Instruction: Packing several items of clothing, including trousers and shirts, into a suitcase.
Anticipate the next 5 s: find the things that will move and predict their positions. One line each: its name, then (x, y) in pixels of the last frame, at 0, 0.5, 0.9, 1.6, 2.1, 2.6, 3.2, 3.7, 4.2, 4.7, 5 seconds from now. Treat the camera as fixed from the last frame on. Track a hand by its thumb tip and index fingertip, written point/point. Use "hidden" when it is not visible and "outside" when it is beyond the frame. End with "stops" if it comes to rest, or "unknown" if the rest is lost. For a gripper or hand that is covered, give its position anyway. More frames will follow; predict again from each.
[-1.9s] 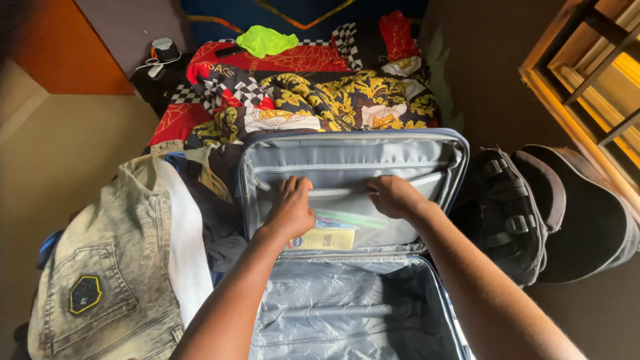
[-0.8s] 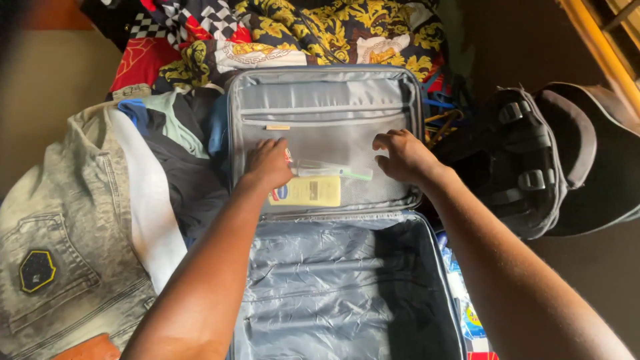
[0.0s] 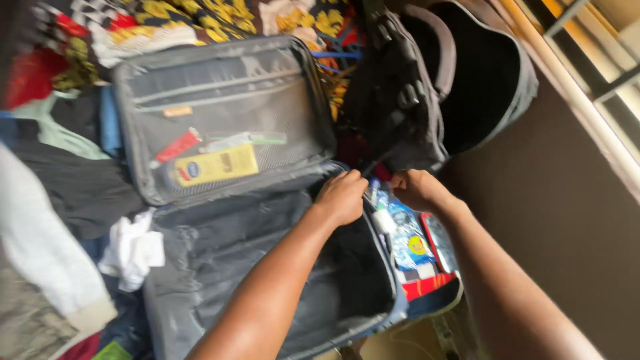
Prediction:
blue suitcase lid with grey mesh pocket: (225, 118) (225, 118) (225, 118) (225, 118) (225, 118) (225, 118) (225, 118) (225, 118) (227, 114) (221, 100) (211, 98)
blue Dorco razor pack: (408, 235) (408, 235) (409, 226) (420, 218) (394, 176) (297, 147) (254, 113) (275, 80) (280, 74) (203, 50) (280, 105)
left hand: (356, 195)/(362, 191) (399, 222)/(402, 208) (399, 222)/(404, 207) (404, 234)/(400, 214) (386, 155)/(390, 151) (253, 129)/(262, 121) (216, 88)/(220, 82) (207, 97)/(206, 97) (224, 102)/(222, 96) (222, 108)/(220, 95) (219, 113)/(215, 97)
right hand: (397, 192)/(395, 189) (428, 217)/(428, 214) (421, 222)/(433, 209) (440, 215)/(446, 209) (431, 180)/(426, 165) (297, 162)/(297, 154) (228, 112)/(228, 108) (262, 74)/(276, 70) (276, 61)/(280, 53) (218, 28)/(218, 21) (262, 70)/(265, 74)

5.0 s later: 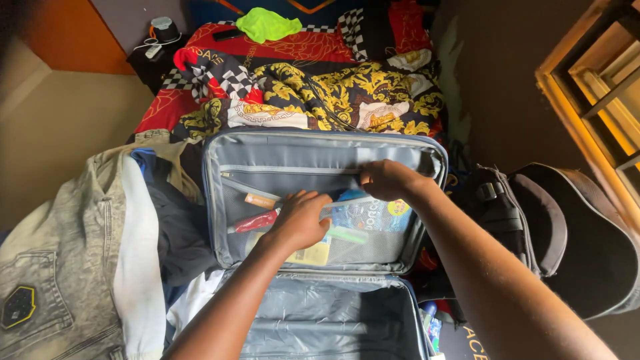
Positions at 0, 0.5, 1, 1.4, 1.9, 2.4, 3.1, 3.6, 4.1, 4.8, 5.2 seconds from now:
blue Dorco razor pack: (368, 213) (376, 224) stops
purple toothbrush with green head: (443, 348) (443, 348) (443, 348) (443, 348) (443, 348) (443, 348) (443, 348) (455, 349) outside outside outside
small blue patterned packet: (434, 329) (434, 329) (434, 329) (434, 329) (434, 329) (434, 329) (434, 329) (434, 329) (434, 329) (445, 323) (460, 325)
left hand: (327, 220)/(327, 204) (324, 217)/(328, 195) (308, 222)/(313, 205) (308, 250)/(311, 242) (320, 269)/(314, 230) (433, 340)/(430, 306) outside outside outside outside outside
right hand: (371, 189)/(370, 191) (357, 177)/(368, 186) (378, 241)/(377, 234) (401, 242)/(403, 237) (427, 275)/(430, 267) outside/(482, 354) outside/(470, 359) outside/(461, 358) outside/(465, 355) (447, 338)/(455, 330) (473, 334)/(478, 328)

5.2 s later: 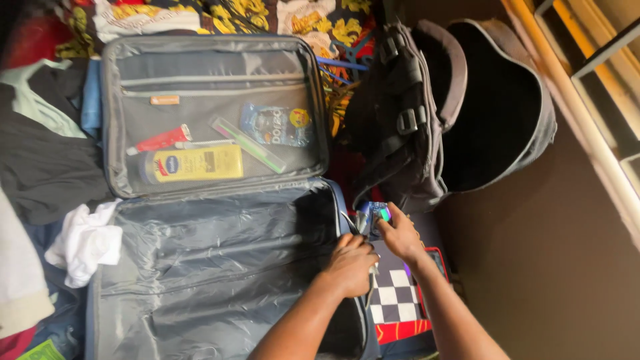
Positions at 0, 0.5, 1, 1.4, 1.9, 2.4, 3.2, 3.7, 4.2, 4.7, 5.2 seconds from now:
blue suitcase lid with grey mesh pocket: (215, 116) (215, 116) (213, 119) (198, 110) (200, 112) (208, 117) (210, 117) (226, 115) (219, 113) (209, 92) (216, 113)
purple toothbrush with green head: (397, 243) (327, 176) (273, 157) (211, 90) (58, 86) (58, 86) hidden hidden hidden hidden hidden
small blue patterned packet: (376, 217) (321, 166) (274, 155) (213, 75) outside (192, 103) hidden hidden hidden hidden (215, 128)
left hand: (367, 274)/(376, 263) (306, 207)/(301, 206) (205, 121)/(205, 109) (182, 133)/(181, 116) (174, 149)/(173, 123) (173, 155)/(176, 130) (166, 158)/(160, 117) (178, 165)/(173, 124) (174, 172)/(165, 124) (171, 126)/(170, 90) (226, 186)/(229, 155)
right hand: (378, 220)/(385, 215) (314, 178)/(321, 166) (262, 160)/(268, 146) (192, 75)/(196, 73) (86, 4)/outside (197, 98)/(183, 81) (223, 136)/(219, 115) (228, 161)/(225, 125) (214, 151)/(208, 120) (286, 157)/(285, 144) (377, 198)/(377, 192)

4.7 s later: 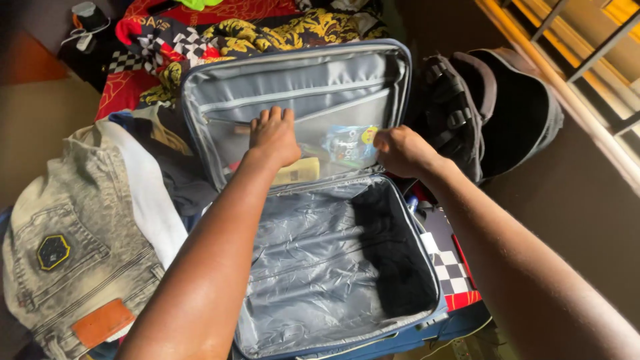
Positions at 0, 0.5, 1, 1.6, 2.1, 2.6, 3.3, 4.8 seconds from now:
blue suitcase lid with grey mesh pocket: (298, 118) (300, 134) (300, 134) (300, 134) (300, 134) (300, 134) (285, 131) (304, 124)
small roll-on bottle with blue cap: (412, 205) (412, 205) (412, 205) (420, 199) (421, 213) (438, 229) (350, 150) hidden
left hand: (289, 142)/(288, 116) (328, 184)/(326, 162) (447, 242)/(447, 218) (452, 247)/(445, 229) (452, 250)/(447, 234) (446, 261)/(441, 241) (275, 130)/(274, 112) (261, 143)/(261, 130)
right hand: (380, 155)/(376, 146) (445, 183)/(442, 179) (476, 242)/(475, 240) (431, 220)/(422, 206) (436, 244)/(422, 239) (440, 235)/(436, 232) (350, 146)/(351, 142) (286, 133)/(289, 131)

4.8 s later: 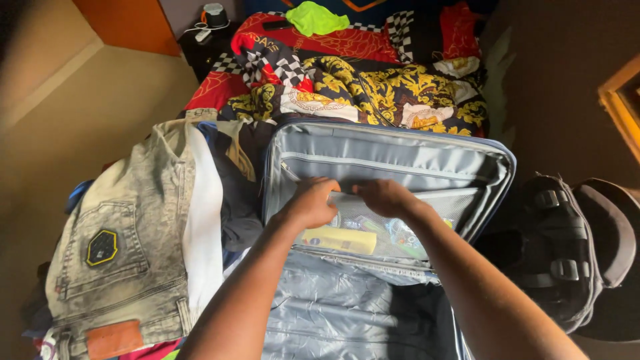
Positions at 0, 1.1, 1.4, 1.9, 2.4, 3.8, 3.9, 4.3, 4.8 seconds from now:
blue suitcase lid with grey mesh pocket: (382, 198) (378, 188) (382, 194) (365, 210) stops
left hand: (333, 206)/(337, 192) (329, 213)/(339, 195) (331, 212)/(343, 189) (301, 231)/(301, 207) (241, 263)/(243, 245) outside/(57, 359) outside/(46, 340) outside/(100, 295) outside/(76, 303)
right hand: (358, 198)/(360, 195) (358, 218)/(362, 199) (404, 220)/(404, 192) (442, 247)/(443, 229) (412, 298)/(415, 280) (253, 333)/(256, 318) (239, 321)/(247, 305) (150, 314)/(168, 279) (104, 277)/(115, 269)

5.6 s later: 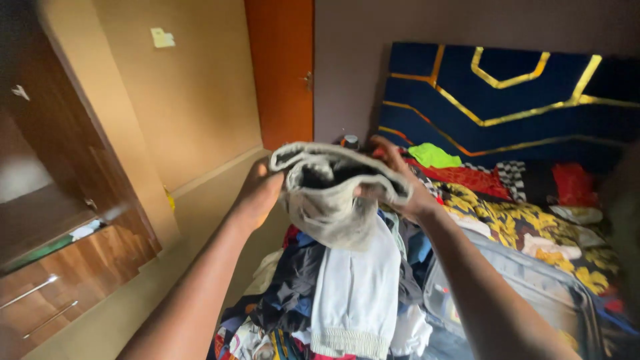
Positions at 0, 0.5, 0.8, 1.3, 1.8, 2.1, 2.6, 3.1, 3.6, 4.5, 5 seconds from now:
grey acid-wash jeans: (335, 195) (254, 176) (180, 161) (134, 167) (179, 188) (246, 138) (301, 220) (271, 248) (300, 215) (340, 199) (331, 259)
left hand: (291, 170)/(301, 163) (166, 186)/(183, 155) (132, 151)/(110, 139) (10, 49)/outside (87, 88)/(94, 66) outside (243, 149)/(270, 156) (232, 183)/(240, 155) (218, 104)/(225, 70) (283, 154)/(292, 126) (293, 217)/(293, 152)
right hand: (358, 188)/(377, 136) (271, 152)/(266, 146) (184, 114)/(178, 118) (148, 92)/(155, 89) (200, 111)/(211, 94) (259, 20)/(259, 29) (322, 158)/(324, 166) (329, 201)/(338, 170) (398, 125)/(405, 104) (382, 146)/(384, 124) (383, 217)/(396, 167)

